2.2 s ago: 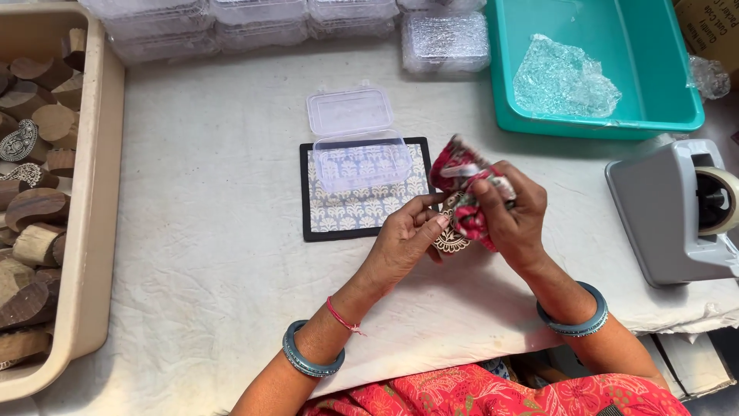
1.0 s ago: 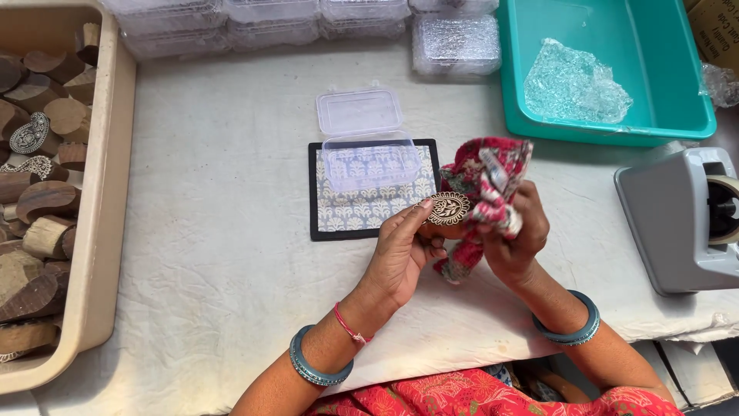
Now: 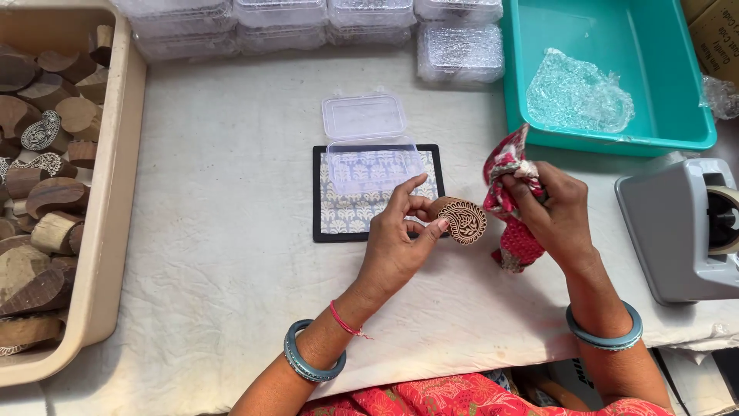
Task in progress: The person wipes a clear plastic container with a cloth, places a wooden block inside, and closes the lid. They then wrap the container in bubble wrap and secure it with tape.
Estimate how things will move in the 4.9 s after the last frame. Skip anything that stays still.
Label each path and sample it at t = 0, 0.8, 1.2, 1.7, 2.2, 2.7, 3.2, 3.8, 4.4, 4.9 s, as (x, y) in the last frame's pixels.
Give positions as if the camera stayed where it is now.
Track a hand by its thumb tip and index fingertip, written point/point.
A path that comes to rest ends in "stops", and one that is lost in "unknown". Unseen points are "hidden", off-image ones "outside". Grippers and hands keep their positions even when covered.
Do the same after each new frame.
carved wooden printing block: (460, 220) (444, 202) (400, 155) (377, 167) stops
red floral cloth: (513, 202) (547, 201) stops
left hand: (445, 221)/(423, 170) (401, 192)/(383, 157) (358, 202)/(346, 197) (357, 202)/(343, 195) (358, 203)/(345, 195) (357, 201)/(323, 150) (334, 202)/(347, 162) (358, 208)/(345, 166) (356, 207)/(342, 167) (354, 204)/(339, 168)
right hand: (514, 177)/(516, 176) (437, 232)/(439, 168) (386, 179)/(401, 128) (365, 193)/(381, 145) (373, 179)/(381, 145) (435, 93)/(421, 87) (394, 195)/(388, 170) (402, 213)/(401, 141) (400, 207)/(400, 144) (396, 205)/(397, 141)

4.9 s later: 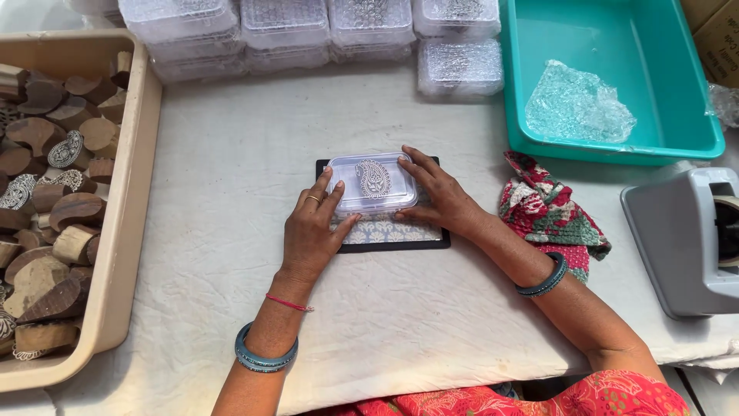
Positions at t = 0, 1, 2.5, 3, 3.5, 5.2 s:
left hand: (358, 219)/(342, 185) (353, 186)/(349, 157) (347, 190)/(345, 167) (345, 195)/(343, 170) (347, 190)/(344, 164) (584, 42)/(571, 51)
right hand: (399, 220)/(399, 158) (490, 137)/(512, 106) outside unknown

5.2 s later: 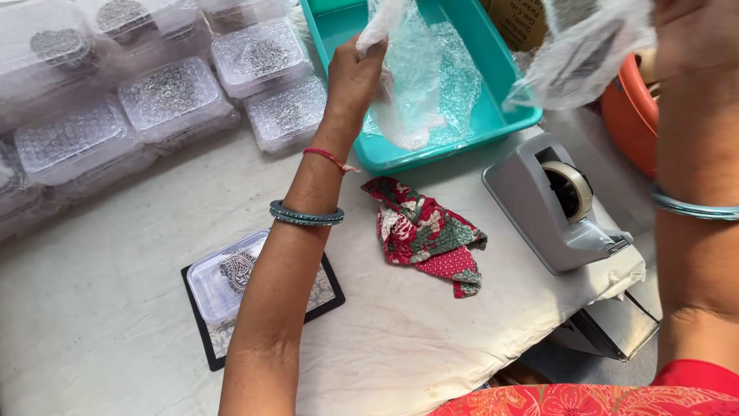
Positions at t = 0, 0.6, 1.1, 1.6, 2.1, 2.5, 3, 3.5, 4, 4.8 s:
bubble wrap sheet: (402, 75) (194, 189) (234, 230) (272, 228) (235, 307) (134, 346) (171, 328) (199, 328) (177, 274) (201, 230)
crumpled bubble wrap sheet: (580, 55) (416, 111) stops
left hand: (386, 36)/(383, 46) (224, 211)/(254, 180) (165, 286)/(165, 277) (151, 321)/(137, 300) (198, 274)/(204, 256) (85, 275)/(100, 258) (79, 290)/(87, 272) (184, 292)/(143, 229) (99, 232)/(129, 224) (92, 177)/(110, 175)
right hand: outside (288, 185)/(287, 149) (287, 163)/(285, 167) (309, 164)/(313, 172) (190, 260)/(189, 237) (237, 279)/(233, 259) (228, 273)/(215, 264) (215, 263)/(214, 252) (259, 215)/(265, 204) (299, 187)/(272, 169)

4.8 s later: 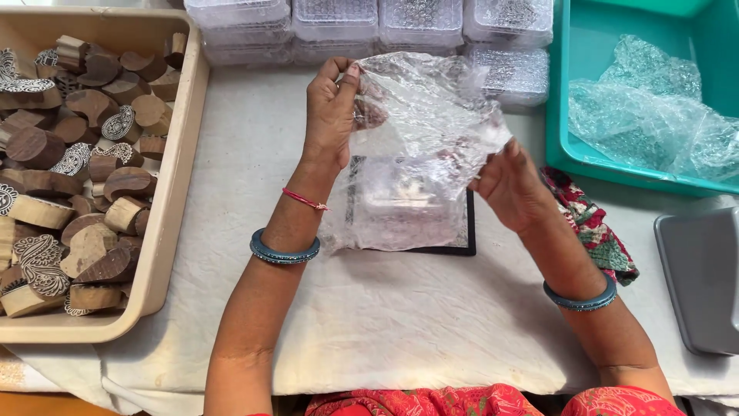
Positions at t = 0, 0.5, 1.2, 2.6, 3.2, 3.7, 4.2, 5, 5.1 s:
bubble wrap sheet: (410, 144) (376, 131) (386, 132) (423, 175) (412, 182) (405, 186) (403, 187) (419, 188) (419, 187)
left hand: (361, 65)/(370, 70) (297, 60)/(304, 55) (362, 190)/(360, 188) (339, 142)/(312, 116) (294, 167)/(279, 142) (399, 156)/(402, 135) (423, 182)/(420, 135) (402, 235)/(390, 143) (402, 236)/(389, 143)
right hand: (518, 144)/(480, 123) (375, 246)/(405, 163) (463, 129)/(450, 130) (503, 149)/(492, 123) (488, 154)/(504, 117) (406, 199)/(419, 144) (413, 204)/(430, 145) (511, 187)/(514, 158) (541, 129)/(551, 111)

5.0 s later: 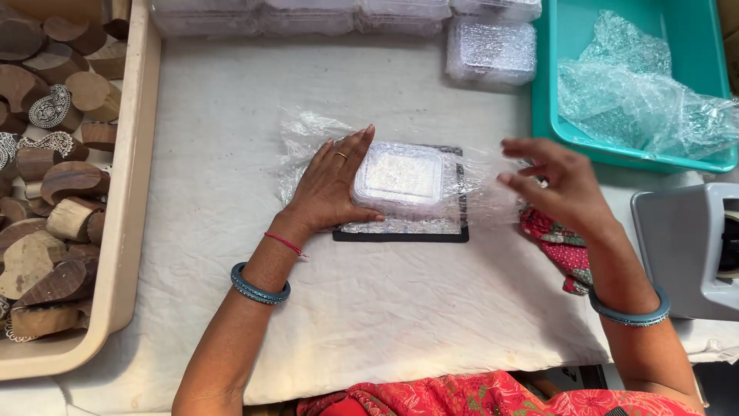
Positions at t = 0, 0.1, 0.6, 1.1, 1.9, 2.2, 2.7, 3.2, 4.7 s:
bubble wrap sheet: (402, 176) (402, 174) (392, 176) (378, 172) (377, 174) (384, 175) (385, 178) (392, 182) (400, 179)
left hand: (385, 227)/(371, 127) (386, 228)/(370, 128) (365, 226)/(343, 139) (242, 181)/(195, 149) (260, 198)/(248, 195) (229, 188)/(220, 176) (436, 204)/(418, 137) (429, 210)/(411, 143) (480, 250)/(490, 218)
right hand: (503, 179)/(504, 145) (539, 117)/(549, 97) (415, 164)/(409, 127) (419, 159)/(413, 124) (424, 160)/(414, 133) (424, 161)/(413, 135) (492, 120)/(471, 89) (492, 142)/(495, 114) (532, 128)/(534, 98)

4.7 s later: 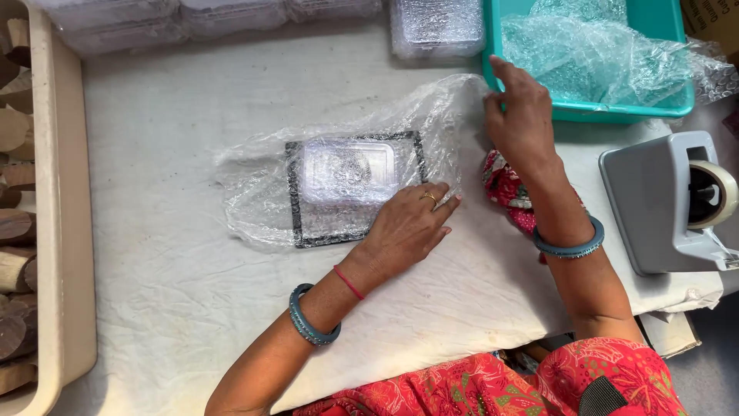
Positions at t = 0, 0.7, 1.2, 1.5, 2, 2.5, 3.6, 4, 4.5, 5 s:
bubble wrap sheet: (358, 168) (354, 167) (348, 168) (344, 165) (346, 166) (354, 164) (361, 174) (366, 180) (358, 183) (353, 188)
left hand: (448, 231)/(455, 198) (362, 222)/(342, 132) (342, 208)/(313, 133) (352, 203)/(315, 145) (345, 184)/(316, 124) (350, 220)/(306, 134) (334, 167)/(297, 103) (280, 156)/(289, 152) (363, 169)/(348, 107) (365, 168)/(352, 117)
right hand: (488, 96)/(487, 63) (386, 217)/(387, 131) (398, 206)/(398, 112) (368, 215)/(363, 124) (388, 213)/(379, 115) (383, 213)/(385, 123) (389, 129)/(399, 74) (405, 130)/(397, 126) (395, 131)/(380, 115) (388, 135)/(382, 127)

